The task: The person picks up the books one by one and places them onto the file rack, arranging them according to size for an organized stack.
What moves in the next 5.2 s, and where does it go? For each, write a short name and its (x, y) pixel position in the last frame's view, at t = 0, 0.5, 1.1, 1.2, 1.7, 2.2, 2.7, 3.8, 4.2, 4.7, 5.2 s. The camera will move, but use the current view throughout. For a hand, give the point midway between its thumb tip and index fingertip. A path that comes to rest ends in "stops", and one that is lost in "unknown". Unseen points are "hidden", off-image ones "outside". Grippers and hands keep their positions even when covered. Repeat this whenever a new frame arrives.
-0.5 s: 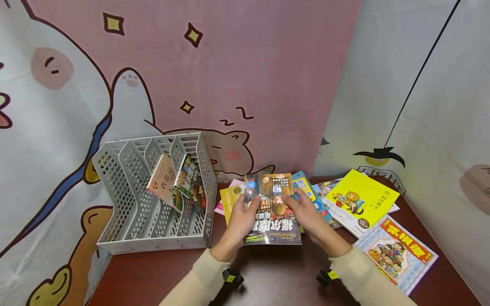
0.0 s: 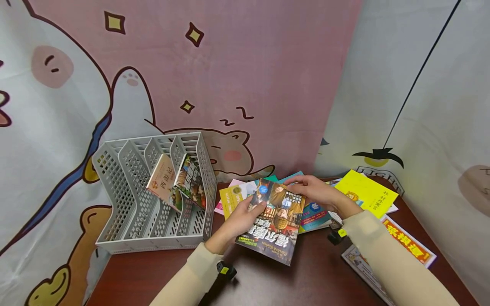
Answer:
dark Sherlock Holmes book: (273, 221) (274, 224) (277, 209) (277, 205) (275, 192) (274, 193) (279, 202) (279, 202) (271, 202) (262, 205) (261, 207)
left hand: (269, 200) (271, 203) (260, 199) (257, 195) (258, 192) (256, 192) (261, 196) (256, 188) (251, 180) (252, 179) (255, 181)
right hand: (288, 186) (284, 190) (295, 182) (295, 182) (303, 187) (302, 189) (299, 176) (302, 190) (294, 195) (285, 206) (280, 209)

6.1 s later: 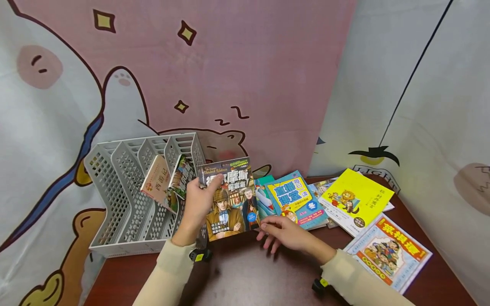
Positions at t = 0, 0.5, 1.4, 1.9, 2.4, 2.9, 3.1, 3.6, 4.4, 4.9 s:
dark Sherlock Holmes book: (229, 198) (211, 193) (173, 188) (156, 183) (142, 180) (153, 172) (158, 171) (156, 168) (160, 168) (168, 169)
left hand: (223, 180) (204, 173) (159, 170) (135, 166) (117, 165) (134, 157) (144, 156) (142, 155) (145, 156) (158, 158)
right hand: (262, 229) (249, 230) (216, 226) (202, 231) stops

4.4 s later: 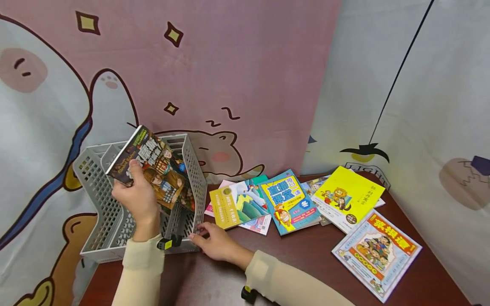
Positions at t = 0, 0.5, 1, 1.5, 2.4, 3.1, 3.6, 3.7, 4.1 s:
dark Sherlock Holmes book: (150, 171) (159, 171) (158, 170) (157, 171) (162, 175) (175, 176) (183, 184) stops
left hand: (135, 159) (148, 161) (148, 162) (149, 164) (153, 166) (172, 167) (184, 169) (187, 170) (187, 173)

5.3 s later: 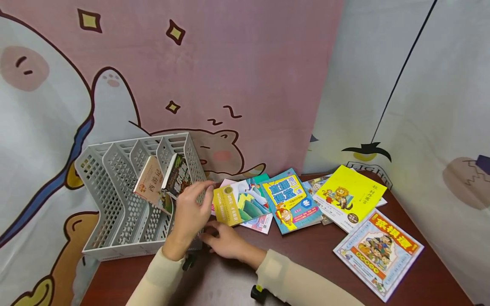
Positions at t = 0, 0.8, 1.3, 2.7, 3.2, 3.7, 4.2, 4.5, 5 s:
white book with red and yellow title: (378, 252) (378, 252) (378, 252) (376, 251) (373, 245) (345, 218) (296, 204) (277, 207) (275, 208)
left hand: (215, 186) (267, 215) (307, 239) (348, 251) (344, 239) (324, 206) (276, 189) (259, 192) (256, 196)
right hand: (202, 233) (272, 230) (322, 228) unknown

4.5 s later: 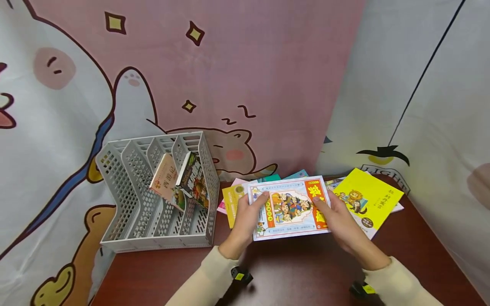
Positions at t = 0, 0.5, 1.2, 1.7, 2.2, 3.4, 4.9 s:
white book with red and yellow title: (289, 208) (288, 208) (294, 229) (290, 209) (280, 191) (268, 209) (202, 197)
left hand: (271, 193) (268, 196) (290, 224) (285, 206) (276, 192) (257, 179) (187, 176)
right hand: (318, 192) (314, 189) (307, 196) (310, 180) (294, 188) (282, 200) (233, 229)

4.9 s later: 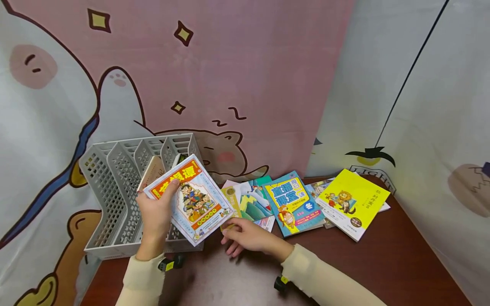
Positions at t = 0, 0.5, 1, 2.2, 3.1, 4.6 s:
white book with red and yellow title: (191, 201) (158, 199) (135, 201) (135, 189) (154, 177) (159, 179)
left hand: (176, 179) (139, 183) (112, 189) (121, 180) (149, 170) (161, 169)
right hand: (224, 232) (206, 224) (200, 223) stops

